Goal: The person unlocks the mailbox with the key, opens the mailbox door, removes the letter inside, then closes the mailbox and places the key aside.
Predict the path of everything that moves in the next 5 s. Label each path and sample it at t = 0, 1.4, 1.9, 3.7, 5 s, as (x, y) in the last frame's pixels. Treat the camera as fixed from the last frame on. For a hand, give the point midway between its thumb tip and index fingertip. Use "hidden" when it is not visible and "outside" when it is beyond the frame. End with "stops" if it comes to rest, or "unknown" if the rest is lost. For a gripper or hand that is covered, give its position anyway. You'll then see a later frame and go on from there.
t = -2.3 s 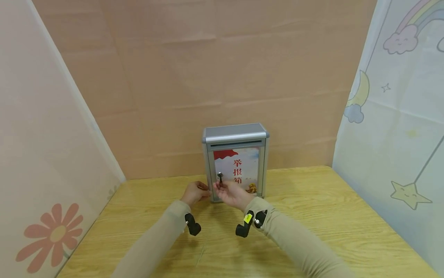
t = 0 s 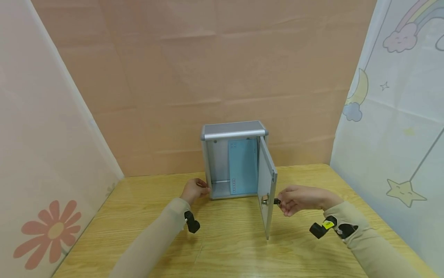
light blue envelope: (243, 166) (243, 166) (243, 166) hidden (188, 208)
right hand: (285, 206) (303, 216) (311, 209) stops

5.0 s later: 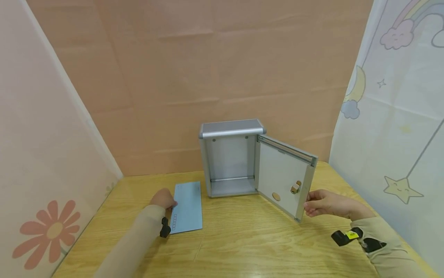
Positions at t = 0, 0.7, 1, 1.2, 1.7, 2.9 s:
small black-headed key: hidden hidden hidden hidden (286, 197) (233, 192)
left hand: (175, 209) (203, 183) (208, 182) stops
right hand: (309, 208) (310, 208) (309, 208) (307, 211) (287, 219) (238, 200)

